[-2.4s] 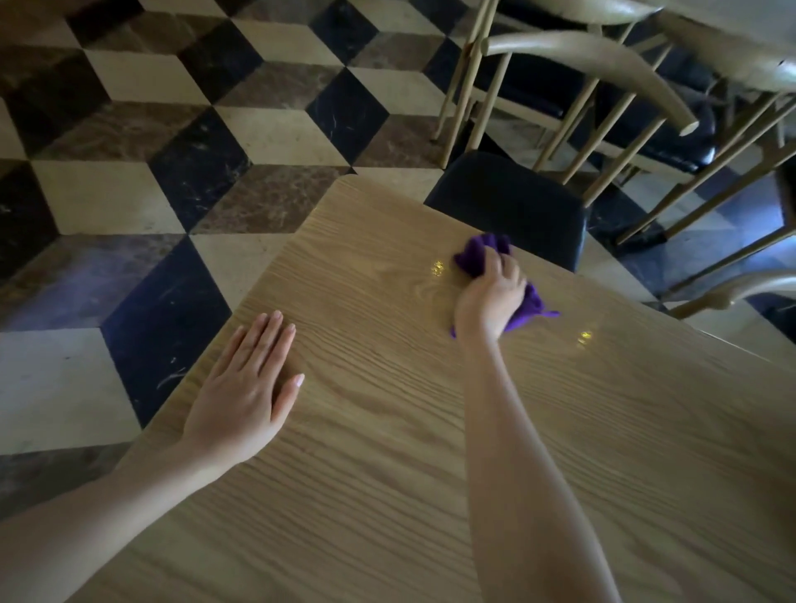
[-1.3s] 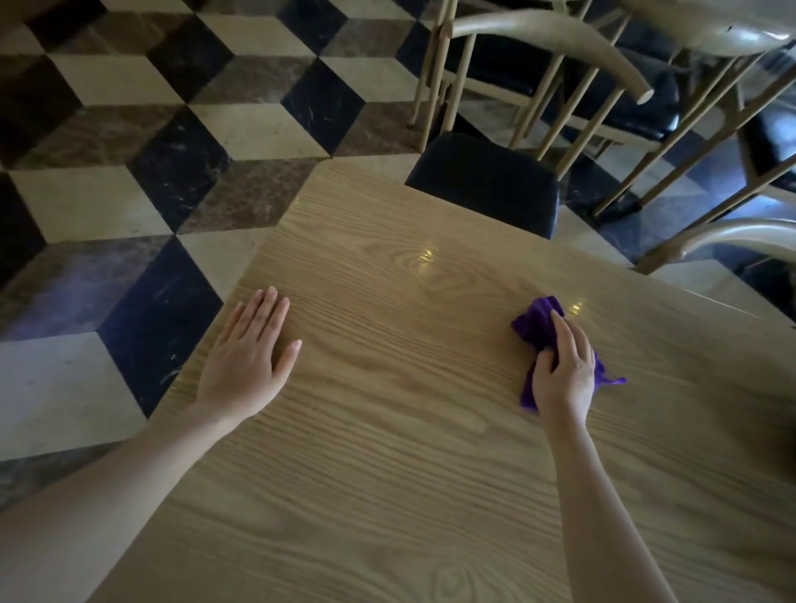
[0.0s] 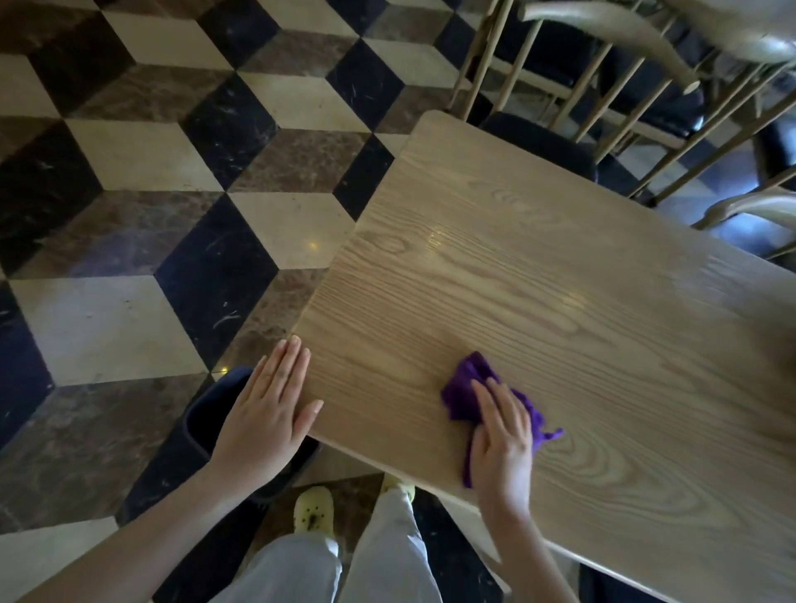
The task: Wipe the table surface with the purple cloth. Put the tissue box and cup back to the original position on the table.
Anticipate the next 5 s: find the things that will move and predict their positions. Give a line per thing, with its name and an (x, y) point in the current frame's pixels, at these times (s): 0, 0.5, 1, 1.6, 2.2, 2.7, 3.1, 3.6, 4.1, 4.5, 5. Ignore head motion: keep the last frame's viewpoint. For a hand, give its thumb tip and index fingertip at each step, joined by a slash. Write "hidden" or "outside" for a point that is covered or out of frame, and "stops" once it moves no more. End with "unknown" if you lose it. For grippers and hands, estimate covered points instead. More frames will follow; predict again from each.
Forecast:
purple cloth: (491, 410) (495, 312) (334, 374) (312, 411) (338, 390) (336, 373) stops
red and white tissue pack: hidden hidden hidden outside outside outside outside outside outside outside (776, 307)
left hand: (319, 396)/(299, 351) (320, 395)/(297, 351) (294, 356)/(300, 323) (302, 383)/(313, 369) (308, 350)/(325, 306) (485, 331)/(481, 307) (781, 441)/(769, 389) outside outside outside (785, 330)/(774, 275)
right hand: (495, 422)/(482, 387) (486, 318)/(483, 291) (310, 401)/(310, 353) (310, 425)/(315, 389) (387, 399)/(388, 385) (557, 406)/(545, 397) outside outside outside outside outside

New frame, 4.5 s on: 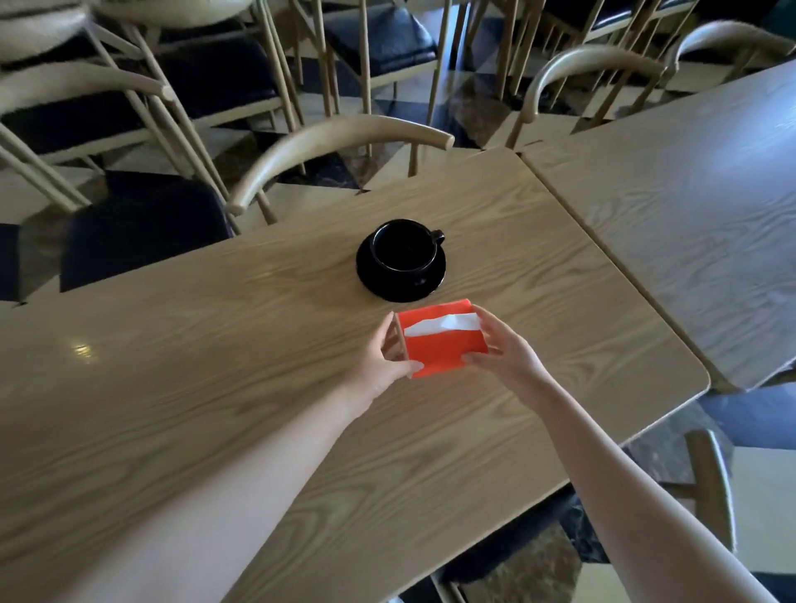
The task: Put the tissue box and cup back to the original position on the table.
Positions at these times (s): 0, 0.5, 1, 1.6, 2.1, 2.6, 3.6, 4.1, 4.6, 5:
red and white tissue pack: (440, 337) (218, 333) outside outside outside stops
black cup with saucer: (402, 259) (402, 259) (402, 259) (402, 259) (402, 259) (402, 259) (400, 265) (395, 267) (335, 278) (197, 323)
left hand: (422, 370)/(392, 314) (171, 385)/(145, 334) outside outside outside (106, 286)/(135, 280) (387, 243)/(358, 236) (381, 244)/(362, 234) (304, 259)/(302, 257) (143, 313)/(143, 305)
right hand: (463, 363)/(466, 309) (223, 359)/(216, 302) outside outside outside (239, 288)/(242, 270) (433, 245)/(428, 240) (427, 250)/(424, 230) (360, 260)/(364, 249) (214, 303)/(223, 288)

